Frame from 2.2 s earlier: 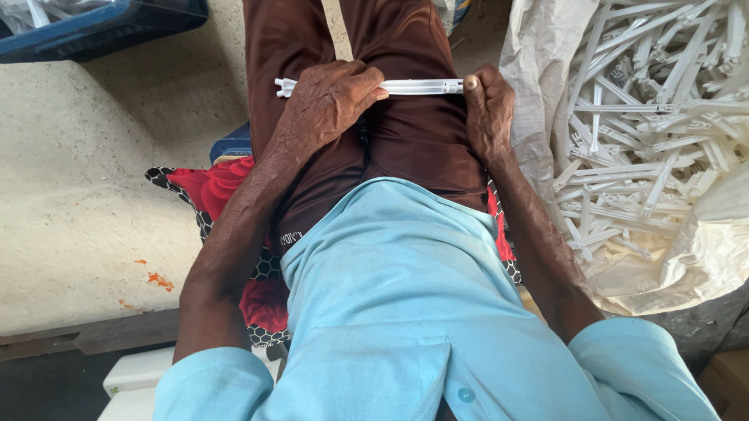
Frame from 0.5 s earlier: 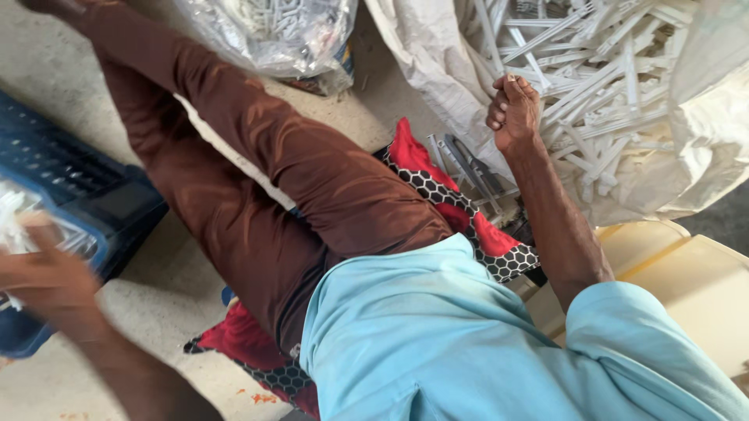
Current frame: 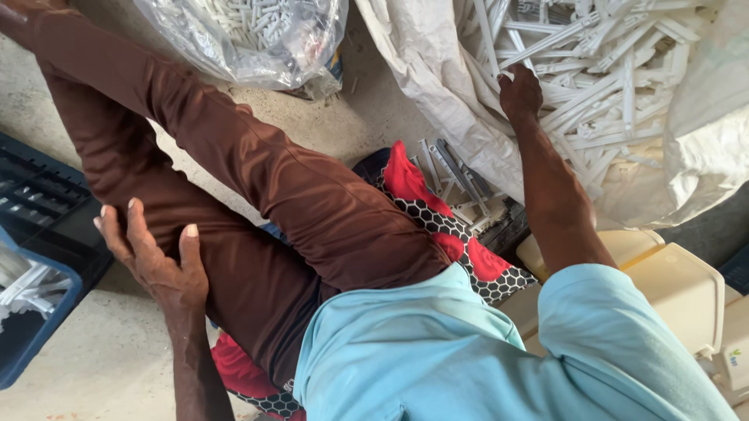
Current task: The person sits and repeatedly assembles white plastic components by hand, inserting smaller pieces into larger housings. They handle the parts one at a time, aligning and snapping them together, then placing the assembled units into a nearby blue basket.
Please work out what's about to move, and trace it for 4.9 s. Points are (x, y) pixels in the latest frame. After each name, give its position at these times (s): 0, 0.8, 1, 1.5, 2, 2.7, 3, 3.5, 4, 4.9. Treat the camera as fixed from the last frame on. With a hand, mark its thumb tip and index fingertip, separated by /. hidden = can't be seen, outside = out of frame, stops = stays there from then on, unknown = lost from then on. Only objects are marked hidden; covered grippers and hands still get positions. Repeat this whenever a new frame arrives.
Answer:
long white plastic housing: hidden (515, 101) (553, 90) (364, 213) (294, 288) (251, 290) (262, 278) (264, 265) (270, 239) (271, 260)
long white plastic housing: hidden (498, 42) (511, 51) (159, 258) (229, 321) (232, 292) (247, 274) (248, 261) (248, 239) (241, 266)
small white plastic pin: hidden hidden hidden hidden hidden (378, 162) (378, 171) (353, 176) (334, 183) (331, 199)
left hand: (192, 228)/(133, 204) (191, 218)/(138, 197) (202, 211)/(143, 191) (194, 274)/(186, 212) (231, 313)/(237, 299) (254, 288)/(250, 268) (269, 270)/(267, 256) (277, 255)/(272, 241) (283, 245)/(273, 221) (270, 267)/(259, 257)
right hand: (494, 74)/(509, 60) (509, 108)/(522, 107) (530, 105)/(540, 104) (364, 240)/(346, 228) (306, 293)/(297, 290) (380, 157)/(368, 140) (384, 157)/(370, 156) (365, 173)/(364, 167) (339, 184)/(336, 175) (337, 202)/(330, 196)

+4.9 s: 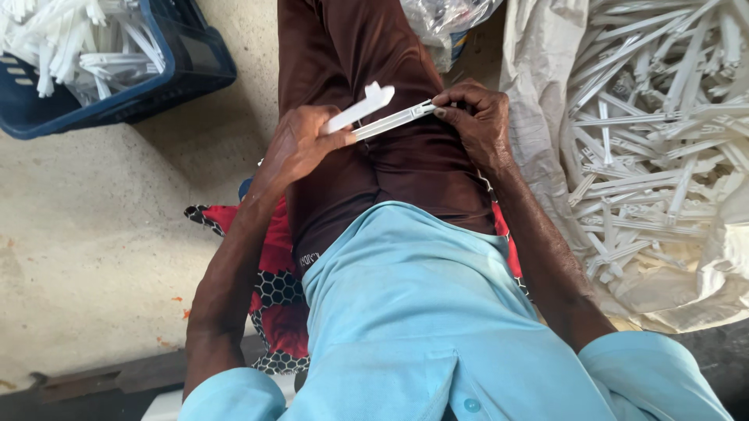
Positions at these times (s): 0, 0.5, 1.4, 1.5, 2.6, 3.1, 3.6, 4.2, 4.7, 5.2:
right hand: (437, 114)/(437, 103) (435, 112)/(439, 102) (439, 93)/(447, 109) (442, 98)/(447, 104) (437, 104)/(443, 114) (440, 105)/(447, 109) (437, 104)/(448, 120) (439, 99)/(453, 120) (439, 105)/(451, 113) (439, 106)/(450, 114)

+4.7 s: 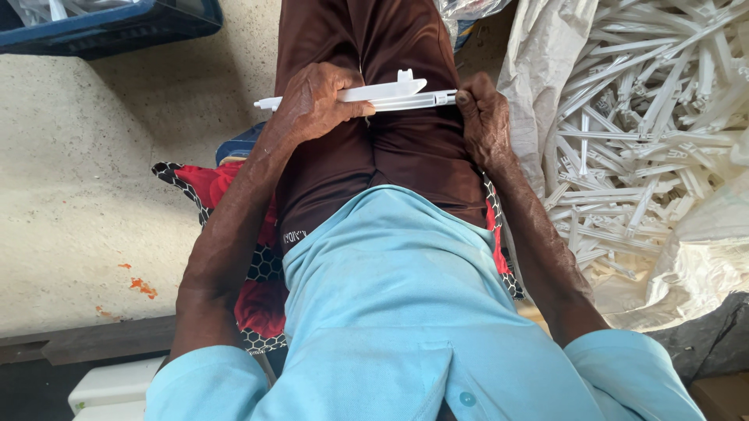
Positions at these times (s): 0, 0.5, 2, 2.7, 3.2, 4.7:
long white plastic housing: (342, 95) (341, 93) (343, 95) (342, 93) (343, 94) outside
left hand: (373, 111)/(362, 99) (372, 111)/(360, 98) (375, 109)/(364, 96) (373, 109)/(363, 96) (372, 109)/(362, 96) outside
right hand: (459, 89)/(467, 99) (461, 90)/(466, 101) (456, 75)/(468, 104) (459, 86)/(466, 97) (454, 80)/(467, 100) (507, 110)/(509, 98)

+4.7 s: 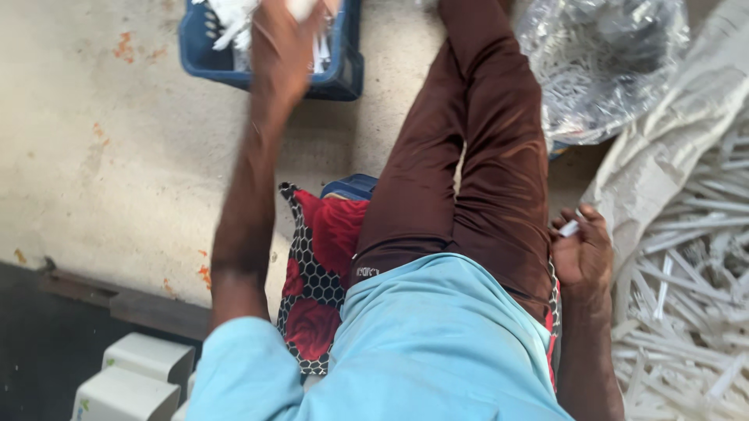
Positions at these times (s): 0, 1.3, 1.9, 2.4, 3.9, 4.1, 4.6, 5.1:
long white plastic housing: (298, 7) (469, 176) stops
small white plastic pin: (569, 229) (564, 187) (539, 189) stops
left hand: outside (488, 189)/(482, 169) (486, 184)/(477, 174) (486, 184)/(474, 174) stops
right hand: (583, 222)/(587, 212) (571, 192)/(573, 190) (542, 190)/(547, 188) (544, 187)/(550, 191) (543, 183)/(545, 201) (547, 186)/(546, 199) (546, 188)/(545, 202) (549, 188)/(549, 198)

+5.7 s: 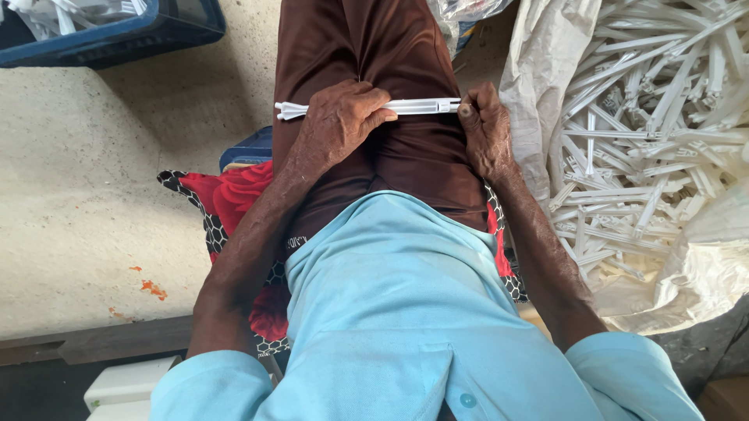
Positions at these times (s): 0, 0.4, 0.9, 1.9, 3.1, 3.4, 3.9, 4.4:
right hand: (462, 102)/(469, 108) (460, 96)/(468, 121) (464, 94)/(469, 123) (460, 104)/(467, 109) (458, 94)/(468, 109) (470, 97)/(474, 106) (466, 94)/(472, 106) (459, 87)/(467, 113)

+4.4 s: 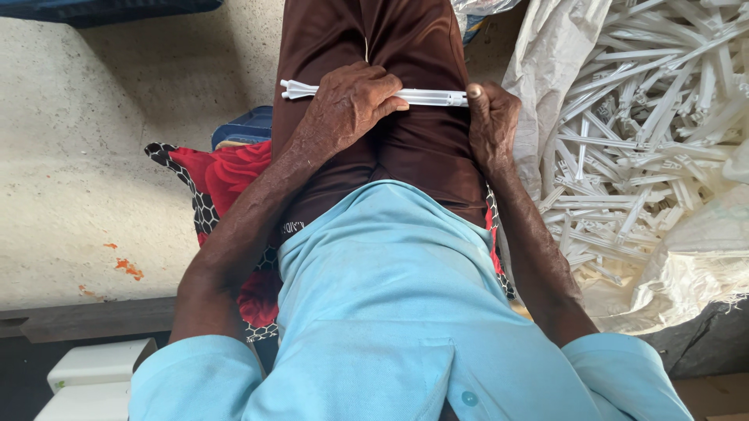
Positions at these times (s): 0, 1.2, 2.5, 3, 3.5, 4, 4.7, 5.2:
long white plastic housing: (374, 95) (373, 93) (373, 91) (340, 69) hidden hidden hidden hidden
small white plastic pin: (463, 99) (462, 97) (462, 93) (436, 47) hidden hidden hidden hidden
left hand: (408, 111)/(391, 95) (409, 108)/(391, 93) (408, 107)/(389, 93) (363, 76)/(349, 65) outside (364, 38)/outside (376, 14)/outside (377, 20)/outside
right hand: (473, 85)/(476, 113) (471, 82)/(479, 108) (473, 81)/(477, 105) (526, 109)/(525, 114) (595, 150)/(605, 146) (578, 156)/(582, 160) (549, 126)/(559, 134) (561, 107)/(568, 110)

